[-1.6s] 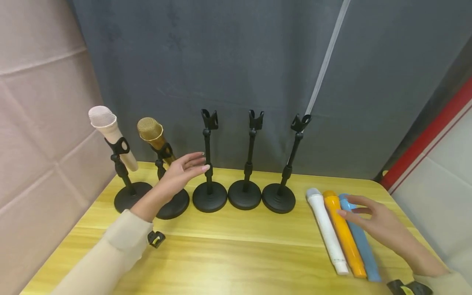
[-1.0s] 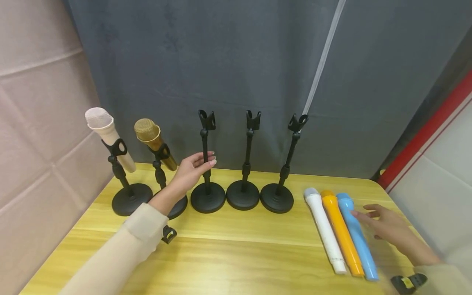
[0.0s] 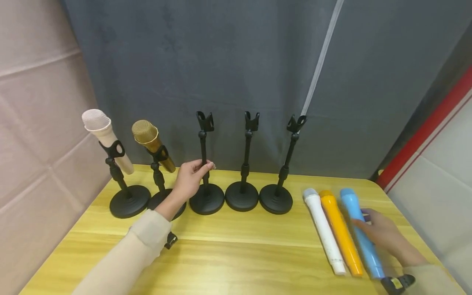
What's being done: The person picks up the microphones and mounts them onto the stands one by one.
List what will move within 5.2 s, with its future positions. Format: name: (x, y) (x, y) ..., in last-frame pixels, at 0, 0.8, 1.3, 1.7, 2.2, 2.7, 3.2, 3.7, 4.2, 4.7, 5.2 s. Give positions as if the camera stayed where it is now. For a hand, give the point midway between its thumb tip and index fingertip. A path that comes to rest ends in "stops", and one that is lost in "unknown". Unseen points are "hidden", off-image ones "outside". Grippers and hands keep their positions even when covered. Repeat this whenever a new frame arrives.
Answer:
blue microphone: (361, 231) (351, 222) (324, 215) (314, 208) (300, 197) (297, 188) (305, 167) (304, 135) (275, 133) (273, 141) (270, 142)
black microphone stand: (206, 175) (207, 189) (218, 202) (233, 208) (246, 213) (259, 214) stops
left hand: (212, 165) (215, 180) (228, 195) (244, 205) (257, 210) (270, 211) stops
right hand: (360, 216) (351, 208) (328, 202) (314, 195) (298, 190) (291, 183) (297, 166) (292, 136) (266, 134) (257, 145) (255, 149)

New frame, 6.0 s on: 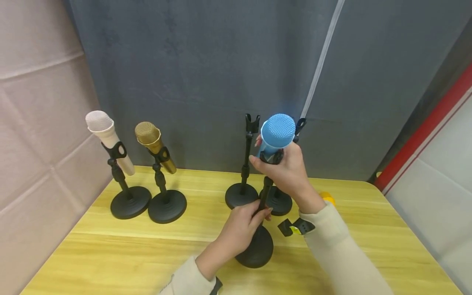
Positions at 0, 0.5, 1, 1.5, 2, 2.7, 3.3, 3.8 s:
right hand: (255, 151) (254, 151) (253, 149) (254, 155) (259, 154) (252, 230) (248, 241) (248, 245)

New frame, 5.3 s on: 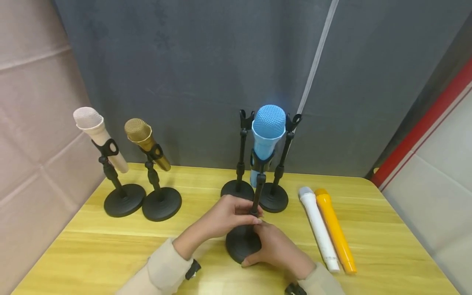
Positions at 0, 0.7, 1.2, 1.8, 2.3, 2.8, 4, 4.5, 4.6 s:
blue microphone: (265, 145) (265, 145) (265, 145) (265, 145) (265, 145) (265, 145) (261, 166) stops

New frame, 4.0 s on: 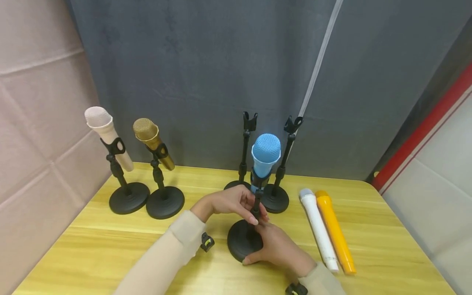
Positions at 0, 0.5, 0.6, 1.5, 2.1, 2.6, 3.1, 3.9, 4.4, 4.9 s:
blue microphone: (263, 166) (263, 166) (263, 167) (263, 166) (261, 175) stops

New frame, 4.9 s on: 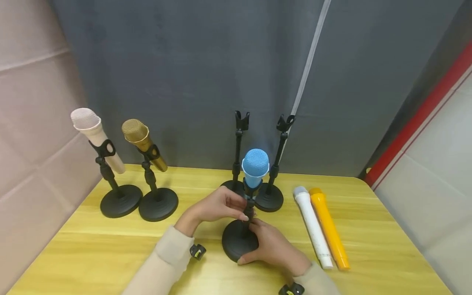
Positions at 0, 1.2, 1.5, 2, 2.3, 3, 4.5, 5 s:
left hand: (250, 217) (247, 213) (251, 214) (252, 213) (252, 213) (251, 214) (242, 248) (242, 248)

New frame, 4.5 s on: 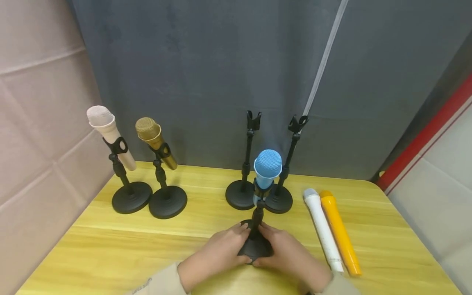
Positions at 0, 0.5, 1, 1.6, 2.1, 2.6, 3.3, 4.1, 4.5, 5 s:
blue microphone: (265, 179) (264, 179) (254, 180) (230, 172) (214, 161) (201, 151) stops
black microphone stand: (257, 216) (257, 216) (249, 218) (228, 211) (213, 197) (203, 186) (201, 183) stops
left hand: (251, 249) (250, 249) (243, 252) (224, 245) (210, 236) (202, 222) (199, 215) (219, 222) (236, 203) (244, 176)
right hand: (254, 245) (254, 247) (247, 250) (227, 241) (213, 231) (205, 220) (202, 214) (235, 227) (280, 221) (328, 209)

